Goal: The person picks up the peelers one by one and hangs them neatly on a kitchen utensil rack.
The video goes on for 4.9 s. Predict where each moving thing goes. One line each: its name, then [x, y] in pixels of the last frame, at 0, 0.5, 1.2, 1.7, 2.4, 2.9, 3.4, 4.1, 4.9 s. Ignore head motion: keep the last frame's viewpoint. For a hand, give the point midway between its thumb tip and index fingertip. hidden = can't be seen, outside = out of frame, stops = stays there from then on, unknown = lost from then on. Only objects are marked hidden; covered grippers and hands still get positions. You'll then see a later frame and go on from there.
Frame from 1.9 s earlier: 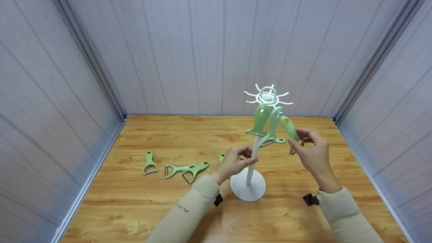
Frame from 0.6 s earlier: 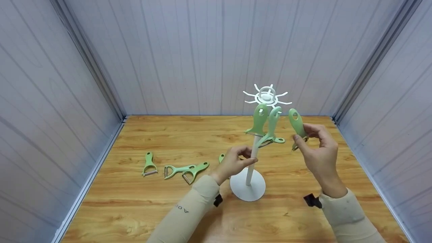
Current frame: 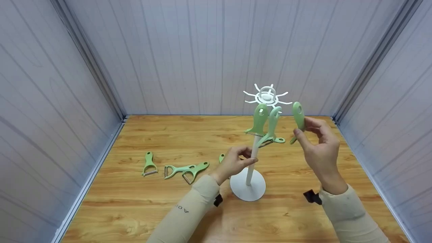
green peeler: [299, 119] [295, 114] [288, 117] [282, 117] stops
right hand: [296, 124] [293, 119] [286, 121] [283, 122] [293, 125] [292, 128] [289, 132] [286, 134] [282, 130]

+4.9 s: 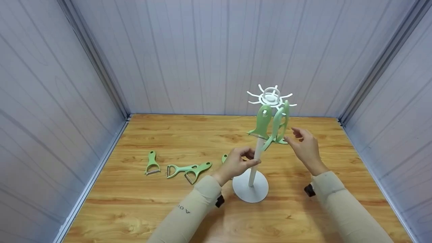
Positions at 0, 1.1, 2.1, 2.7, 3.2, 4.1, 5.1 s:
pale mint green peeler: [279, 140] [279, 140] [279, 140] [278, 141] [274, 144] [274, 157] [275, 163]
right hand: [286, 131] [274, 136] [270, 140] [268, 142] [270, 147] [273, 161] [270, 161]

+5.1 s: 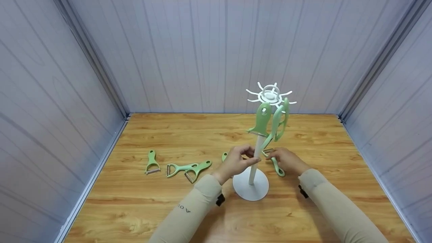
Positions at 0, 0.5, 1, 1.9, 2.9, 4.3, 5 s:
pale mint green peeler: [275, 161] [275, 166] [275, 163] [281, 155] [285, 141] [292, 125] hidden
right hand: [270, 158] [272, 163] [272, 162] [278, 156] [281, 141] [287, 124] unknown

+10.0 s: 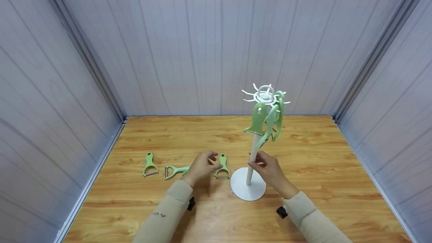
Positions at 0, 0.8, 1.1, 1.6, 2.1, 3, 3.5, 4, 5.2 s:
green peeler: [223, 166] [223, 166] [223, 165] [224, 164] [222, 163] [220, 163] [220, 160] [224, 149] [229, 126]
left hand: [218, 159] [222, 160] [222, 160] [224, 166] [219, 164] [217, 163] [218, 159] [220, 148] [222, 132]

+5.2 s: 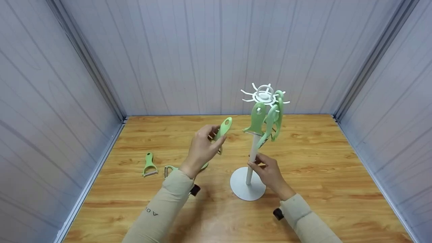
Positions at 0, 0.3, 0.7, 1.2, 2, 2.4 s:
green peeler: [222, 132] [223, 129] [225, 125] [228, 119] [234, 112] hidden
left hand: [222, 132] [223, 129] [225, 124] [229, 119] [235, 112] unknown

